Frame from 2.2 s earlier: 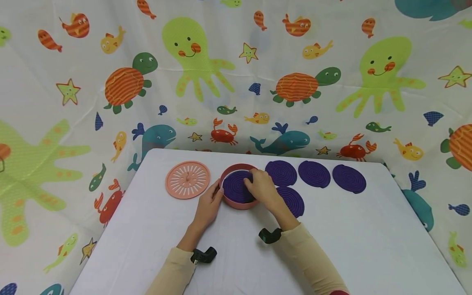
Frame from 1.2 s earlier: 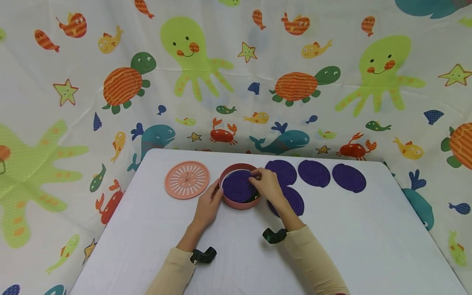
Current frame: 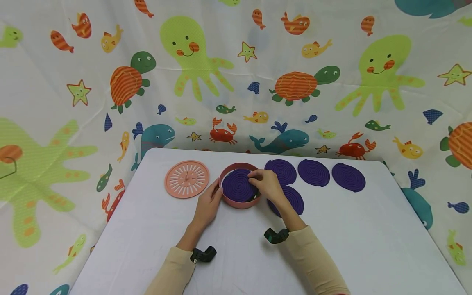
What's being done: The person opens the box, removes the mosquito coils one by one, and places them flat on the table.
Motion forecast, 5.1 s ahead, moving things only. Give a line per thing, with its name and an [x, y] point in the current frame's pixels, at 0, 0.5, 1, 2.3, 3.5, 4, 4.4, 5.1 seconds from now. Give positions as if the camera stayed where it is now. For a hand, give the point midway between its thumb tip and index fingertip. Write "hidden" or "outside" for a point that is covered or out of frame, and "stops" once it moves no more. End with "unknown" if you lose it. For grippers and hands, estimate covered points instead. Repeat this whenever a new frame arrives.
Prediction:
purple mosquito coil: [240, 185] [240, 184] [243, 182] [261, 178] [282, 178] [293, 178] [303, 178] [315, 181]
right hand: [245, 179] [245, 178] [250, 176] [270, 174] [293, 175] [305, 176] [316, 178] [329, 181]

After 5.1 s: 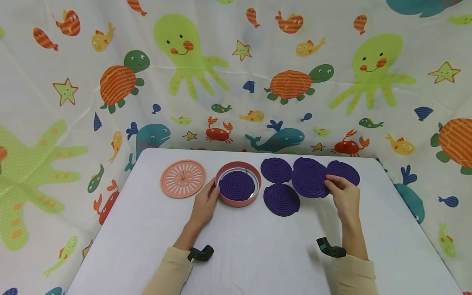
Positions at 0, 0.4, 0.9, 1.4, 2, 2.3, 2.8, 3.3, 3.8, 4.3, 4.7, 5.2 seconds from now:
purple mosquito coil: [310, 179] [314, 182] [317, 187] [318, 191] [318, 195] [319, 198] stops
right hand: [324, 179] [328, 181] [329, 185] [329, 189] [329, 193] [330, 195] [331, 198] [336, 199] [336, 199] [336, 198] [336, 195] [338, 189]

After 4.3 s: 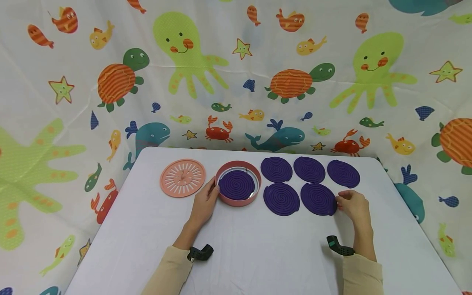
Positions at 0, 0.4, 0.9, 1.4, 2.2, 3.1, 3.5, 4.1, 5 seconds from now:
right hand: [336, 198] [336, 195] [338, 189] [338, 183] [332, 176] [320, 169] [312, 167] [298, 165] [276, 166]

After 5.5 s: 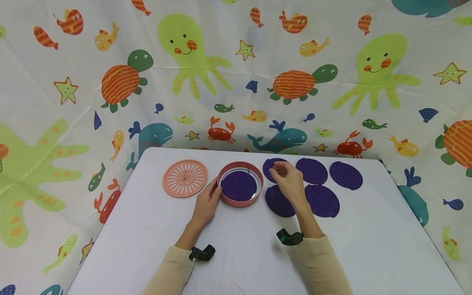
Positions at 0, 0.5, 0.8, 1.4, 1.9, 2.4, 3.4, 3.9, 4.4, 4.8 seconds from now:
right hand: [269, 168] [260, 169] [256, 170] [248, 171] [244, 173] [241, 175] [240, 179] [240, 175] stops

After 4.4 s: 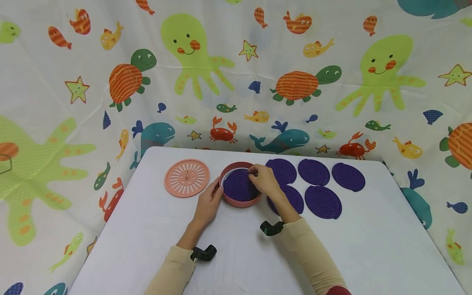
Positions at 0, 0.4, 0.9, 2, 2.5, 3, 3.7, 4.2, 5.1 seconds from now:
purple mosquito coil: [241, 185] [241, 185] [241, 184] [243, 182] [246, 178] [252, 177] [264, 175] [272, 175] [288, 175]
right hand: [244, 174] [245, 175] [244, 177] [249, 173] [253, 171] [260, 169] [272, 170] [281, 170] [299, 170]

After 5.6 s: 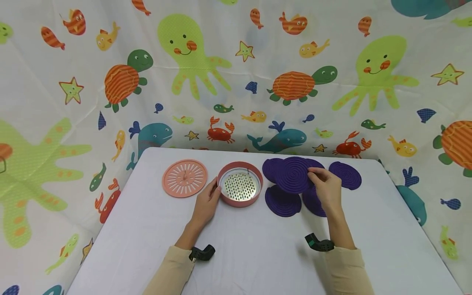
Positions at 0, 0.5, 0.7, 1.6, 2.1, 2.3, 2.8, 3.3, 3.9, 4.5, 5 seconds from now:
purple mosquito coil: [294, 175] [305, 176] [309, 177] [329, 182] [339, 185] [345, 188] [350, 194] [354, 198] [359, 203] stops
right hand: [306, 171] [317, 174] [322, 175] [344, 181] [354, 185] [359, 188] [364, 195] [367, 198] [374, 204] [372, 206] [372, 207]

